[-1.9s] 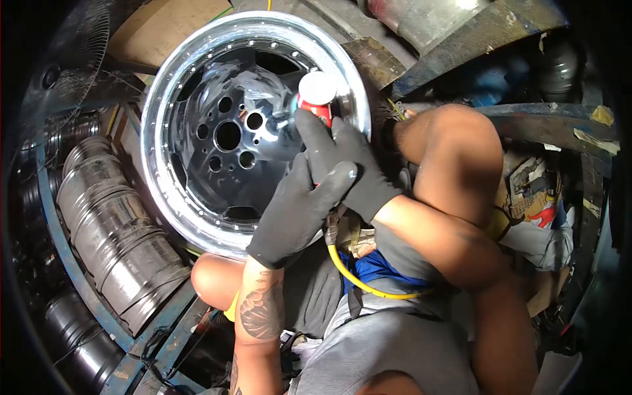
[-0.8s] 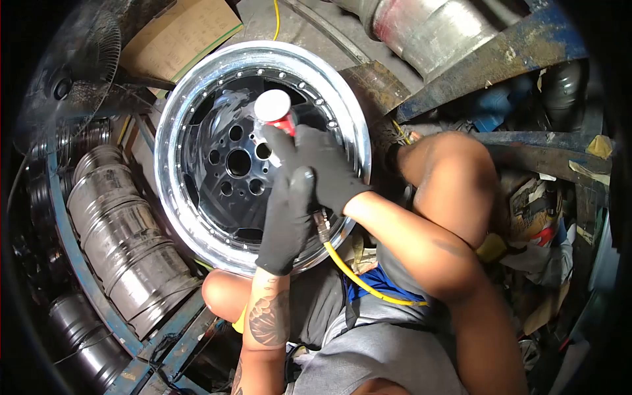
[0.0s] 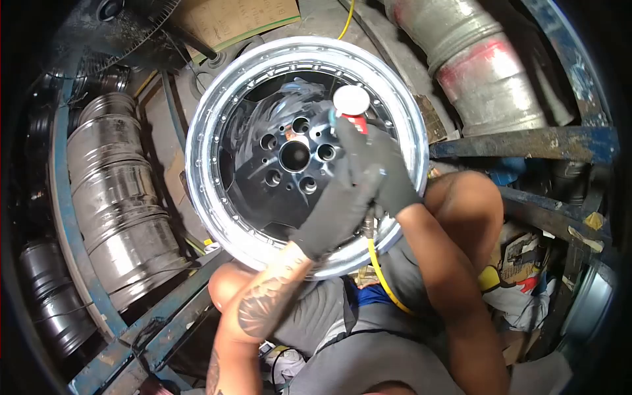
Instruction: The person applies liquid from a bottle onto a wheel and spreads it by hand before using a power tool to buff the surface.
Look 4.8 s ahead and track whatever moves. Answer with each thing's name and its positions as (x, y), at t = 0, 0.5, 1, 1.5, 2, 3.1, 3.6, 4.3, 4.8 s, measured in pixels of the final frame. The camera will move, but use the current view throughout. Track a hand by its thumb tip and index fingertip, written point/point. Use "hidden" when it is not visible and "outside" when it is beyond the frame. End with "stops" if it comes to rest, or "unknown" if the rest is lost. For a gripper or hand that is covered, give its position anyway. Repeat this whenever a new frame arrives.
red pneumatic polisher: (355, 122) (342, 127) (377, 141) (376, 159) (352, 166) (376, 192) (383, 140) (337, 82) (307, 76)
left hand: (378, 182)/(372, 159) (375, 181)/(356, 166) (394, 219)/(384, 184) (394, 210)/(388, 200) (354, 212)/(369, 206) (391, 235)/(386, 220) (407, 211)/(386, 186) (359, 130)/(364, 131) (334, 112)/(343, 119)
right hand: (341, 126)/(349, 145) (330, 161)/(327, 140) (355, 186)/(350, 164) (358, 184)/(365, 172) (348, 187)/(352, 175) (366, 223)/(363, 204) (372, 177)/(376, 163) (334, 74)/(338, 106) (303, 70)/(323, 97)

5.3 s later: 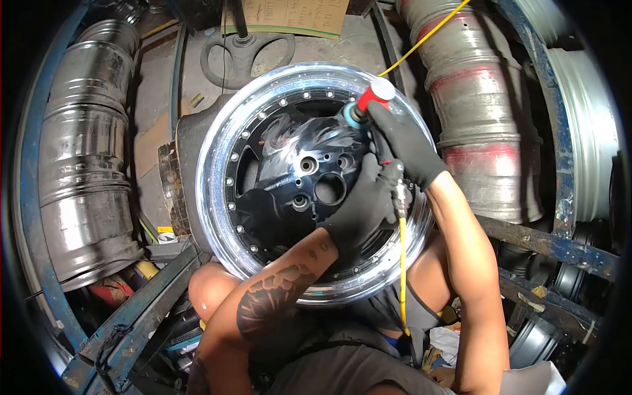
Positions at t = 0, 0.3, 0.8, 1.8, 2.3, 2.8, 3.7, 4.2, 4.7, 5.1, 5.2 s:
red pneumatic polisher: (373, 114) (381, 123) (371, 138) (383, 155) (376, 118) (354, 147) (337, 132) (276, 114) (254, 127) (322, 144) (334, 138)
left hand: (398, 162)/(396, 170) (403, 177)/(402, 175) (399, 195)/(400, 193) (405, 208)/(407, 200) (399, 168)/(401, 176) (400, 202)/(397, 192) (371, 165)/(386, 188) (313, 136)/(339, 167) (302, 162)/(307, 171) (382, 218)/(379, 183) (389, 220)/(358, 172)
right hand: (373, 108)/(370, 133) (381, 121)/(379, 148) (367, 140)/(370, 163) (379, 156)/(378, 178) (372, 115)/(370, 130) (348, 149)/(354, 176) (333, 136)/(349, 156) (280, 123)/(303, 135) (257, 138)/(281, 149) (319, 148)/(319, 172) (340, 136)/(329, 161)

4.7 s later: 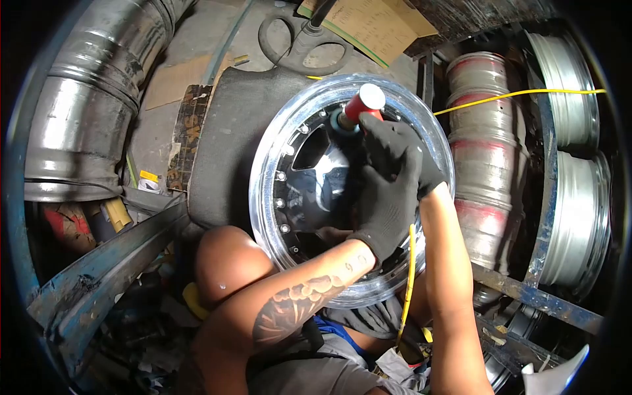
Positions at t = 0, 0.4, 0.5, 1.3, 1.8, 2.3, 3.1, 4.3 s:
red pneumatic polisher: (366, 115) (417, 157) (436, 158) (512, 185) (433, 154) (382, 125) (363, 139) (375, 155)
left hand: (428, 165)/(386, 173) (428, 232)/(441, 204) (445, 233)/(437, 190) (472, 251)/(482, 180) (428, 229)/(423, 233) (415, 207)/(413, 212) (417, 224)/(418, 228) (421, 236)/(422, 241)
right hand: (367, 125)/(366, 144) (425, 160)/(406, 178) (444, 159)/(422, 173) (523, 187)/(504, 164) (425, 160)/(415, 160) (377, 134)/(370, 145) (356, 153)/(355, 165) (367, 172)/(365, 187)

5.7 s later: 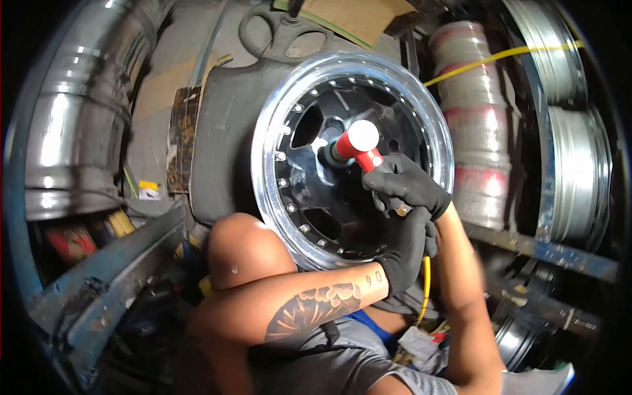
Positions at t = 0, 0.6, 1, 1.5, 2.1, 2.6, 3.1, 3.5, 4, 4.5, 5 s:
red pneumatic polisher: (367, 158) (498, 316) (455, 349) (473, 333) (410, 187) (369, 145) (380, 142) (352, 147) (322, 160) (328, 128) (414, 223)
grey and yellow towel: (400, 301) (395, 319) (428, 307) (408, 308) (397, 306) stops
left hand: (428, 218)/(432, 225) (421, 322)/(424, 307) (464, 327)/(472, 318) (458, 345)/(457, 335) (418, 216)/(421, 222) (388, 178)/(398, 185) (396, 182)/(404, 185) (383, 184)/(392, 185) (360, 216)/(371, 214) (382, 193)/(392, 191) (417, 260)/(421, 253)
right hand: (364, 178)/(373, 190) (490, 334)/(482, 312) (465, 347)/(460, 323) (474, 342)/(459, 330) (419, 187)/(394, 207) (368, 150)/(365, 173) (382, 145)/(373, 169) (353, 156)/(350, 177) (314, 177)/(329, 192) (320, 144)/(326, 162) (419, 231)/(398, 239)

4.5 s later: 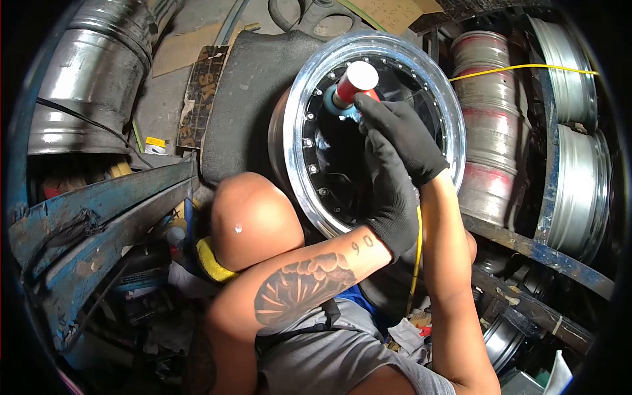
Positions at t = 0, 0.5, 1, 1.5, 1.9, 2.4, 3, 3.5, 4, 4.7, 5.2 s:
red pneumatic polisher: (363, 95) (430, 200) (441, 265) (441, 272) (451, 276) (447, 271) (443, 270) (493, 299) (500, 211) (447, 230) (414, 247)
black wheel with chrome rim: (372, 138) (372, 138) (372, 138) (372, 138) (372, 138) (372, 142) (370, 138) (404, 157) (395, 154) (375, 155) (395, 161)
left hand: (404, 165)/(411, 168) (429, 236)/(431, 232) (416, 306)/(420, 268) (430, 279)/(423, 265) (368, 237)/(367, 242) (357, 231)/(364, 240) (286, 141)/(306, 129) (394, 173)/(396, 185) (385, 165)/(387, 166) (369, 171)/(376, 142) (393, 181)/(390, 164)
right hand: (361, 104)/(358, 125) (434, 207)/(413, 214) (437, 268)/(426, 258) (442, 275)/(431, 259) (453, 280)/(441, 264) (446, 275)/(438, 261) (448, 273)/(434, 262) (496, 310)/(487, 296) (507, 217)/(495, 209) (441, 245)/(451, 222) (410, 269)/(413, 245)

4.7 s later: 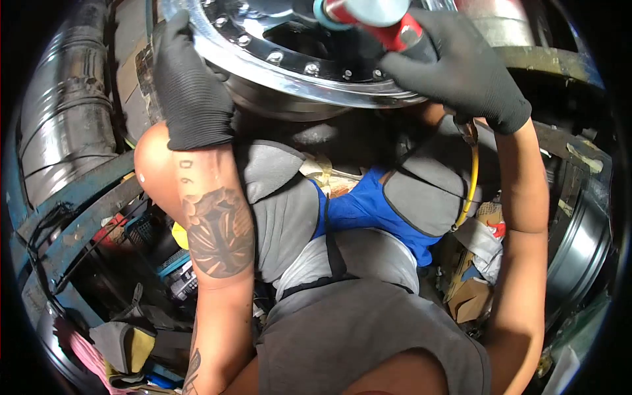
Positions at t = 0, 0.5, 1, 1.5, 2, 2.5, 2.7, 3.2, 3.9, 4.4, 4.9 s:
red pneumatic polisher: (393, 28) (334, 70) (331, 68) (339, 60) (312, 43) (271, 42) (276, 39) (287, 25) (294, 26) outside (350, 10)
black wheel with chrome rim: (311, 25) (322, 14) (316, 5) (314, 8) (315, 7) (316, 7) (315, 6) (315, 6) (315, 8) (309, 5) (305, 13)
left hand: (208, 31)/(198, 8) (207, 19)/(201, 11) (182, 18)/(198, 19) (187, 17)/(199, 16) (199, 23)/(208, 15) (196, 27)/(208, 18) (195, 30)/(196, 17) (198, 29)/(204, 18) (184, 27)/(202, 14) (180, 33)/(196, 22) (182, 53)/(194, 48)
right hand: (399, 53)/(396, 16) (341, 103)/(342, 72) (338, 103)/(343, 74) (342, 90)/(357, 67) (312, 87)/(343, 53) (291, 79)/(311, 43) (287, 76)/(306, 37) (289, 64)/(328, 37) (298, 66)/(323, 36) (332, 16)/(357, 33) (342, 36)/(354, 42)

